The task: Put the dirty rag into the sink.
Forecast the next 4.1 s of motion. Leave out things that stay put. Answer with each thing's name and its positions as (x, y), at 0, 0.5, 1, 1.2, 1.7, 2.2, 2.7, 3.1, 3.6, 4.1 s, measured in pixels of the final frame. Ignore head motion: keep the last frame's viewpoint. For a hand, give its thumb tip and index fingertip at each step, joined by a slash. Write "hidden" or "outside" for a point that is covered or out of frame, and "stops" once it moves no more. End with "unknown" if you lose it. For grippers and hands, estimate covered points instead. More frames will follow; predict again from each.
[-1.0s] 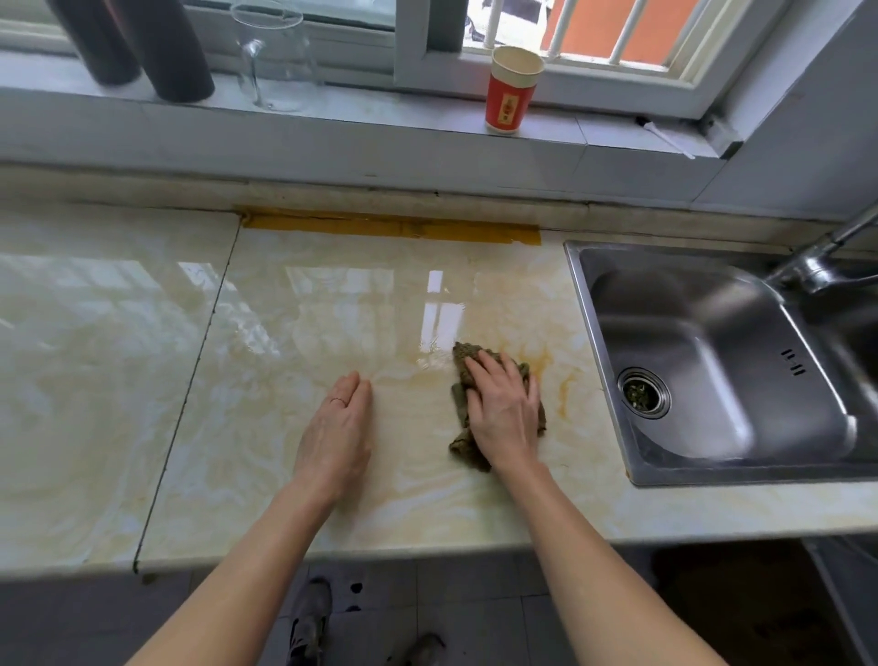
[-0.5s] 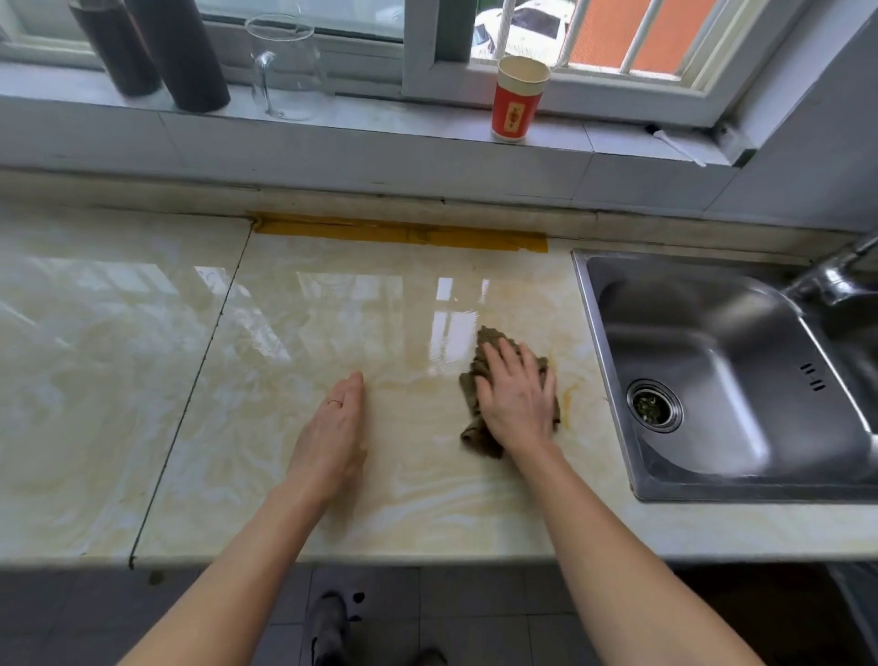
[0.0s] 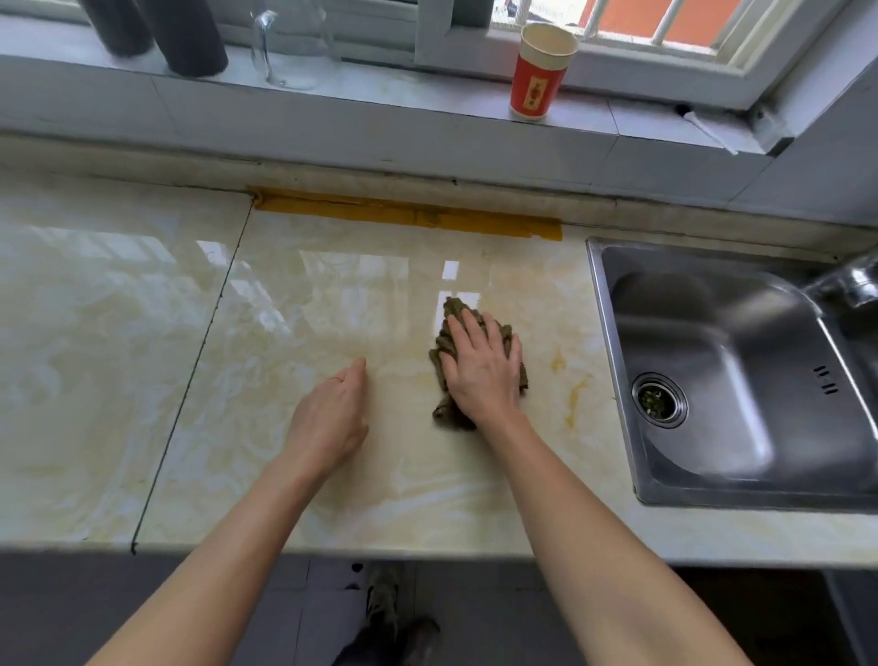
olive-brown rag: (475, 363) (431, 356) (492, 342) (504, 332) (473, 313) (553, 309) (554, 378) (562, 416) (561, 454) (602, 516)
left hand: (341, 401)/(356, 350) (353, 365)/(361, 331) (393, 370)/(403, 336) (417, 373)/(426, 341) (433, 362)/(441, 319) (436, 353)/(441, 309) (439, 363)/(441, 323) (450, 381)/(455, 337) (471, 449)/(475, 399) (461, 477)/(464, 424)
right hand: (445, 349)/(454, 314) (389, 348)/(403, 316) (459, 326)/(475, 305) (471, 318)/(482, 296) (438, 303)/(444, 279) (526, 292)/(549, 266) (530, 358)/(545, 333) (539, 399)/(551, 369) (542, 442)/(540, 403) (585, 498)/(581, 460)

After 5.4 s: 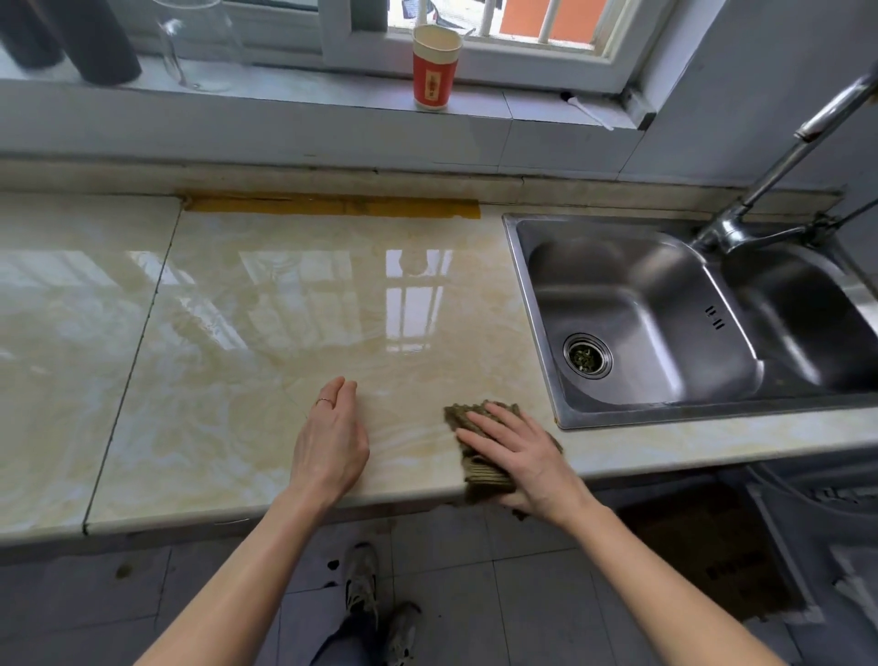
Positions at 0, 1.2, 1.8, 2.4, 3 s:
olive-brown rag: (497, 450) (398, 370) (417, 298) (486, 336) (528, 426)
left hand: (350, 421)/(346, 380) (330, 352)/(334, 323) (361, 330)/(366, 292) (354, 327)/(359, 283) (445, 370)/(445, 341)
right hand: (484, 504)/(463, 425) (373, 382)/(355, 342) (387, 291)/(387, 264) (455, 318)/(480, 302) (507, 435)/(501, 396)

